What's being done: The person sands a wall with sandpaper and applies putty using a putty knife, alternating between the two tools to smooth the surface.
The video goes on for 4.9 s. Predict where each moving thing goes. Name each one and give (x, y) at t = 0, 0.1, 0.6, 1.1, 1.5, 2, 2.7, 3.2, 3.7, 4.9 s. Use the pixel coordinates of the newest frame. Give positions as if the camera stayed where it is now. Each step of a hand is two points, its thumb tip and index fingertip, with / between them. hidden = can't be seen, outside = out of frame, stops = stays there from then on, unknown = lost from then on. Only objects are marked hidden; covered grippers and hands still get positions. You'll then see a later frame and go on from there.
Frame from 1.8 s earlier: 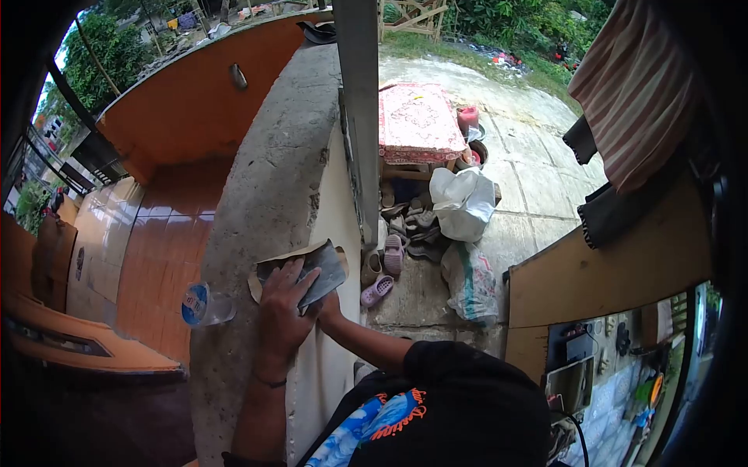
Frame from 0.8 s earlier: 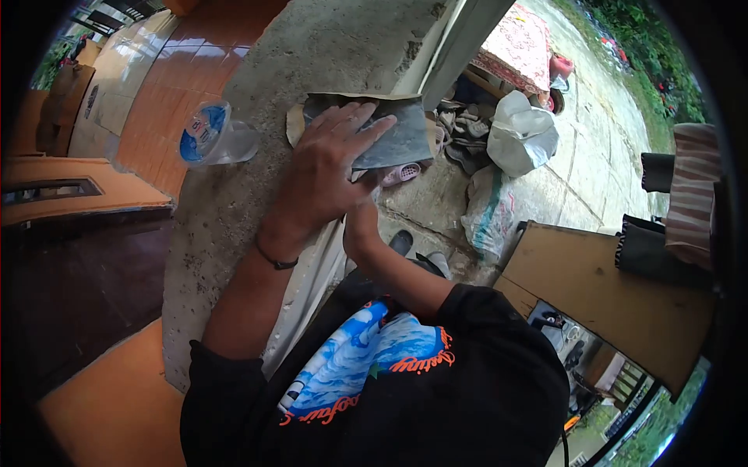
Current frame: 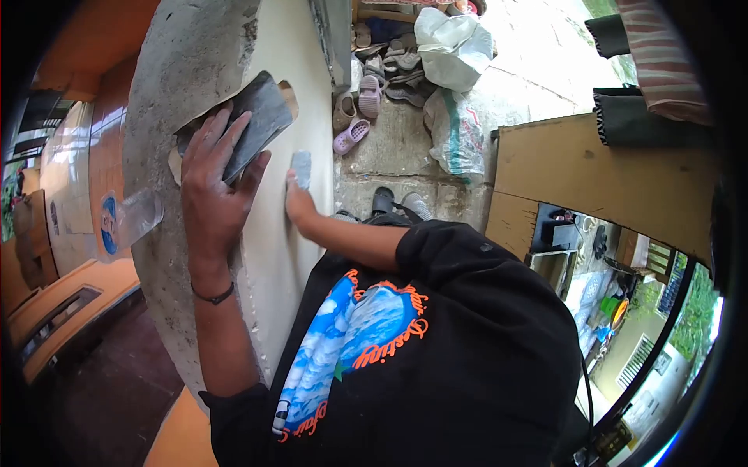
large dark sandpaper sheet with tan backing: (240, 126) (236, 129) (239, 128) (244, 140) (237, 157) (241, 147) (261, 129) (285, 124) (367, 199) (319, 318)
small folded gray sandpaper: (302, 168) (298, 180) (288, 161) (297, 149) (300, 152) (303, 155) (393, 211) (389, 212) (387, 251) (226, 337)
left hand: (266, 154)/(246, 116) (265, 155)/(245, 118) (267, 151)/(245, 115) (270, 156)/(249, 118) (268, 153)/(239, 118) (268, 157)/(244, 122) (268, 163)/(262, 146) (249, 168)/(239, 159) (320, 208)/(321, 170) (245, 337)/(205, 334)
right hand: (286, 173)/(289, 187) (286, 181)/(289, 195) (281, 162)/(283, 156) (286, 148)/(273, 165) (297, 150)/(276, 158) (295, 161)/(291, 175) (430, 211)/(382, 185) (414, 210)/(381, 184) (418, 243)/(387, 216) (328, 312)/(337, 289)

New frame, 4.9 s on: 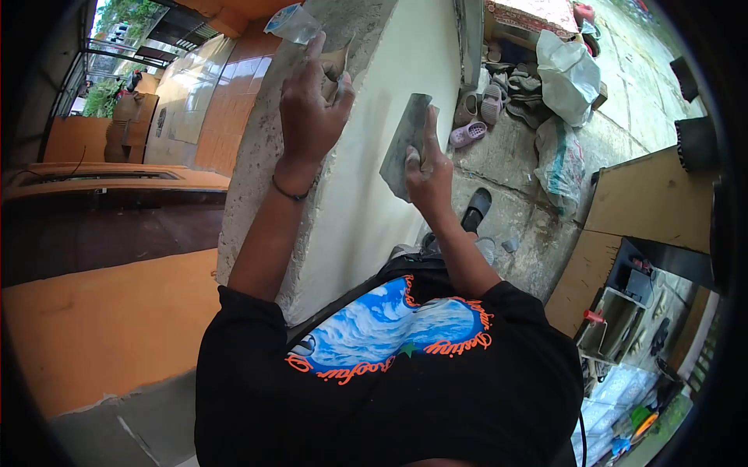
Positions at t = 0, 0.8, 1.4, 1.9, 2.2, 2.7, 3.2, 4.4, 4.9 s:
large dark sandpaper sheet with tan backing: (406, 146) (408, 75) (443, 11) (369, 158) (409, 47) outside (372, 150) (412, 17) (372, 110)
left hand: (347, 78)/(325, 47) (361, 80)/(346, 61) (358, 74)/(345, 59) (358, 80)/(348, 62) (357, 78)/(349, 60) (353, 75)/(344, 58) (355, 80)/(347, 58) (351, 75)/(345, 55) (340, 80)/(323, 63)
right hand: (415, 152)/(434, 110) (397, 84)/(406, 64) outside/(442, 6) (352, 183)/(356, 148) (399, 56)/(407, 40) outside (361, 179)/(362, 145) (401, 31)/(405, 15) (352, 136)/(350, 104)

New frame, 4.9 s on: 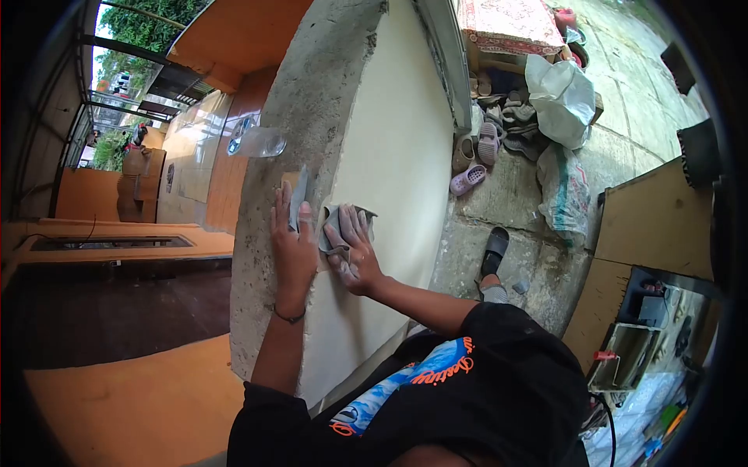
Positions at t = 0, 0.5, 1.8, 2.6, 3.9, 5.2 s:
large dark sandpaper sheet with tan backing: (346, 228) (386, 18) (407, 155) (424, 136) (440, 111) (399, 312)
small folded gray sandpaper: (296, 195) hidden (300, 188) (298, 184) (293, 184) (355, 328)
right hand: (330, 258)/(323, 225) (383, 17)/(382, 15) (401, 155)/(412, 149) (420, 136)/(418, 149) (431, 112)/(428, 127) (457, 321)/(418, 290)

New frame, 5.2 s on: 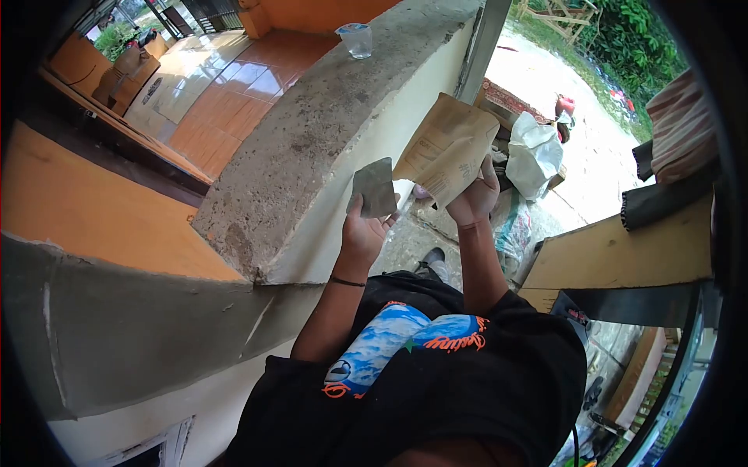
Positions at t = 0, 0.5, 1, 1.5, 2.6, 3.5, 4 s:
large dark sandpaper sheet with tan backing: (446, 149) (398, 178) (390, 192) (406, 171) (412, 189) (371, 179) (371, 167)
small folded gray sandpaper: (374, 188) (373, 191) (371, 195) (367, 195) (322, 136) (345, 146) (341, 144)
left hand: (355, 192)/(377, 181) (378, 192)/(400, 179) (382, 196)/(396, 180) (398, 192)/(386, 171) (325, 148)/(315, 125) (355, 164)/(343, 140) (351, 162)/(342, 138)
right hand: (488, 157)/(467, 135) (458, 159)/(437, 152) (406, 179)/(398, 169) (443, 164)/(410, 164) (412, 187)/(409, 184) (408, 141)/(362, 152) (361, 179)/(369, 169)

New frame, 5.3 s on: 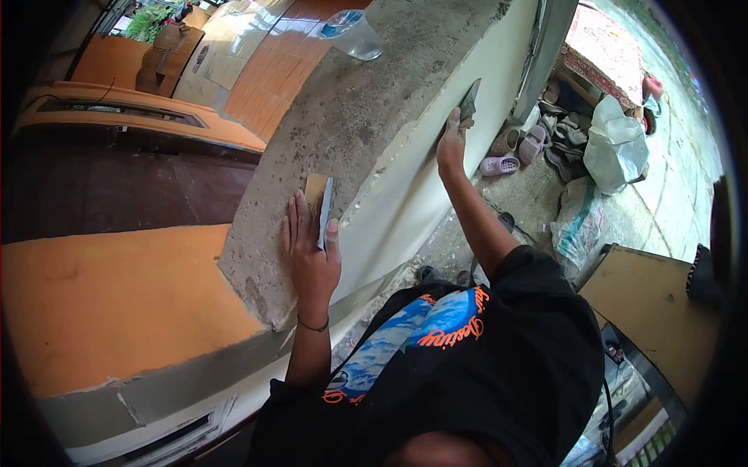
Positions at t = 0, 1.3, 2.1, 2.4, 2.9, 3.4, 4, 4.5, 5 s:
large dark sandpaper sheet with tan backing: (467, 105) (520, 17) (452, 103) outside (474, 92) (411, 187) (527, 43) (432, 169) (445, 152)
small folded gray sandpaper: (319, 205) (321, 201) (320, 204) (315, 202) (313, 204) (315, 209) (298, 210) (307, 206) (305, 207)
left hand: (332, 222)/(320, 194) (356, 227)/(319, 190) (334, 224)/(315, 195) (327, 215)/(308, 190) (327, 217)/(307, 194) (330, 225)/(314, 200) (311, 215)/(288, 205) (319, 218)/(296, 201) (317, 219)/(295, 200)
right hand: (455, 113)/(451, 109) (513, 15)/(508, 20) (433, 111)/(453, 86) outside (467, 92)/(461, 93) (396, 196)/(413, 173) (533, 25)/(521, 34) (420, 176)/(422, 168) (438, 151)/(433, 150)

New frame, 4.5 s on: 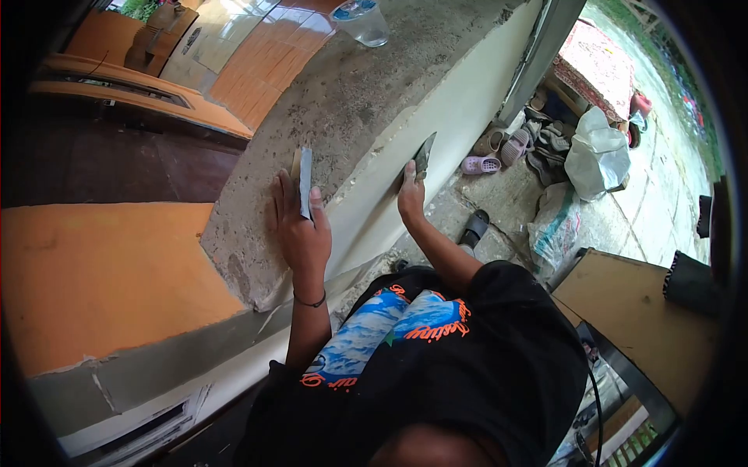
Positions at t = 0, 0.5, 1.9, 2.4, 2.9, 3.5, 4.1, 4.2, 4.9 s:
large dark sandpaper sheet with tan backing: (422, 158) (435, 143) (412, 139) (514, 35) (420, 128) (405, 128) (487, 58) (465, 78) (385, 162)
small folded gray sandpaper: (303, 180) (301, 180) (310, 178) (299, 172) (296, 200) (295, 200) (290, 191) (293, 191) (291, 202)
left hand: (315, 192)/(292, 174) (312, 193)/(291, 173) (328, 196)/(301, 174) (311, 182)/(291, 166) (307, 218)/(295, 192) (303, 215)/(290, 191) (302, 205)/(283, 183) (306, 209)/(287, 185) (301, 216)/(281, 194)
right hand: (410, 163)/(411, 156) (429, 141)/(423, 141) (391, 154)/(412, 125) (519, 17)/(509, 25) (403, 132)/(419, 112) (379, 149)/(407, 113) (484, 47)/(480, 51) (453, 76)/(454, 74) (361, 183)/(385, 144)

